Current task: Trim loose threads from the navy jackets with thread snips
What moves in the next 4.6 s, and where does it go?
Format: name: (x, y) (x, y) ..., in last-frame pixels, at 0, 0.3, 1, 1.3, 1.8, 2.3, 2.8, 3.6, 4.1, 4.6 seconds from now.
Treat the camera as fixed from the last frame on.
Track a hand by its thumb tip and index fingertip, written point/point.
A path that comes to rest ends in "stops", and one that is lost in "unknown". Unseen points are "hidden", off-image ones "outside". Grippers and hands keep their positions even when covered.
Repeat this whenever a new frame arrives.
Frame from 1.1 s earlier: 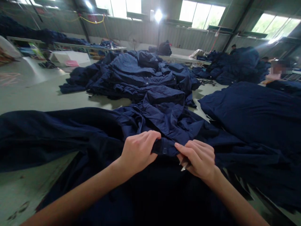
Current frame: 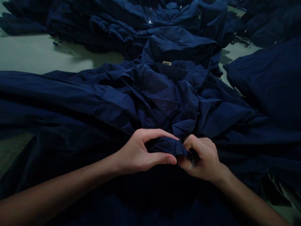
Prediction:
metal thread snips: (192, 157) (193, 159) (182, 150) (181, 150) (194, 143) (195, 162) (200, 156) (186, 149) stops
left hand: (178, 162)/(180, 143) (177, 157)/(179, 145) (175, 162)/(175, 156) (175, 163)/(172, 157) (175, 163)/(177, 152) (172, 162)/(177, 152) (174, 155)/(182, 141) (172, 149)/(180, 146) (174, 150)/(180, 148) (175, 151)/(181, 147)
right hand: (181, 150)/(188, 155) (187, 163)/(188, 161) (182, 153)/(170, 141) (181, 152)/(171, 141) (187, 149)/(179, 135) (182, 155)/(182, 159) (184, 153)/(186, 157) (183, 149)/(175, 140) (183, 149)/(175, 144) (184, 147)/(174, 145)

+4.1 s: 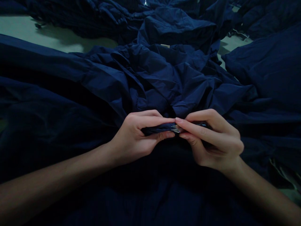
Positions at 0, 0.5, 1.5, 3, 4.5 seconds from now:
metal thread snips: (186, 129) (187, 128) (209, 136) (188, 130) (202, 133)
left hand: (173, 134)/(180, 131) (174, 135)/(181, 130) (175, 140)/(184, 132) (169, 131)/(178, 122) (179, 138)/(179, 134)
right hand: (183, 131)/(174, 124) (184, 129)/(174, 125) (188, 133)/(187, 136) (179, 132)/(175, 125) (180, 138)/(184, 124)

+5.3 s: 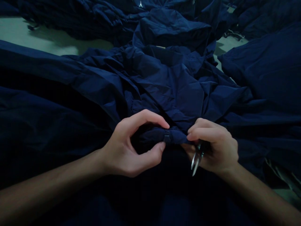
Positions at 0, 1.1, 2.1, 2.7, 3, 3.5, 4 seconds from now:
metal thread snips: (198, 157) (195, 160) (196, 147) (196, 169) (194, 168) (223, 169) (198, 143)
left hand: (160, 144)/(167, 130) (168, 151)/(172, 133) (173, 152)/(166, 149) (163, 136)/(158, 137) (164, 136)/(158, 139) (160, 137)/(173, 141) (160, 140)/(166, 144)
right hand: (180, 139)/(185, 143) (178, 141)/(179, 141) (179, 131)/(176, 133) (177, 143)/(177, 149) (176, 149)/(176, 151) (206, 153)/(187, 145) (190, 152)/(189, 133)

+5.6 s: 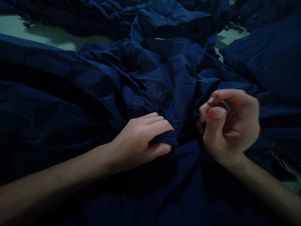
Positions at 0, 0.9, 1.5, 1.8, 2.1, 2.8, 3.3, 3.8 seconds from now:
metal thread snips: (221, 108) (201, 131) (188, 132) (186, 135) (184, 134) (184, 135) (183, 133) (201, 127)
left hand: (164, 136)/(168, 141) (163, 145)/(177, 142) (164, 136)/(165, 145) (164, 138)/(166, 148) (165, 138)/(169, 149) (165, 139)/(170, 149) (166, 138)/(167, 148) (166, 137)/(172, 142)
right hand: (211, 115)/(211, 99) (179, 136)/(187, 139) (184, 137)/(171, 124) (179, 140)/(167, 129) (178, 139)/(168, 131) (178, 140)/(171, 136) (177, 139)/(169, 136) (180, 145)/(179, 119)

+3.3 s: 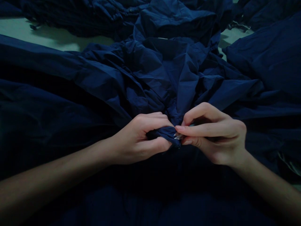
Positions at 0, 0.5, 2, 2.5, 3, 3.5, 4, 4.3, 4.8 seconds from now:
navy hooded jacket: (166, 131) (165, 130) (166, 124) (166, 125) (165, 126) (169, 123) (169, 125) stops
metal thread snips: (186, 133) (206, 127) (195, 123) (188, 129) (187, 129) (201, 122) (208, 127) (212, 129) (200, 134)
left hand: (169, 138)/(170, 148) (170, 137)/(175, 142) (180, 137)/(181, 138) (176, 135)/(181, 138) (176, 137)/(181, 140) (172, 127)/(177, 131) (172, 124)/(179, 122) (175, 133)/(184, 127) (172, 131)/(173, 134)
right hand: (181, 139)/(173, 136) (184, 145)/(183, 119) (196, 128)/(187, 119) (183, 136)/(179, 125) (181, 132)/(179, 127) (180, 145)/(185, 117) (186, 127)/(187, 125) (187, 124)/(189, 132) (181, 136)/(188, 129)

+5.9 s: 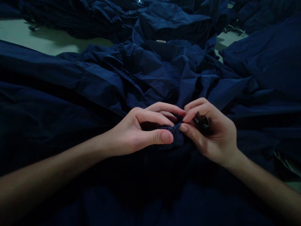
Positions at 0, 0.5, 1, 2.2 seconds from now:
metal thread snips: (202, 122) (202, 133) (202, 139) (182, 131)
left hand: (179, 138)/(177, 137) (190, 124)/(172, 139) (185, 120)/(168, 140) (185, 117)/(175, 133)
right hand: (177, 127)/(185, 124) (176, 145)/(181, 133) (180, 136)/(184, 141) (177, 135)/(175, 127)

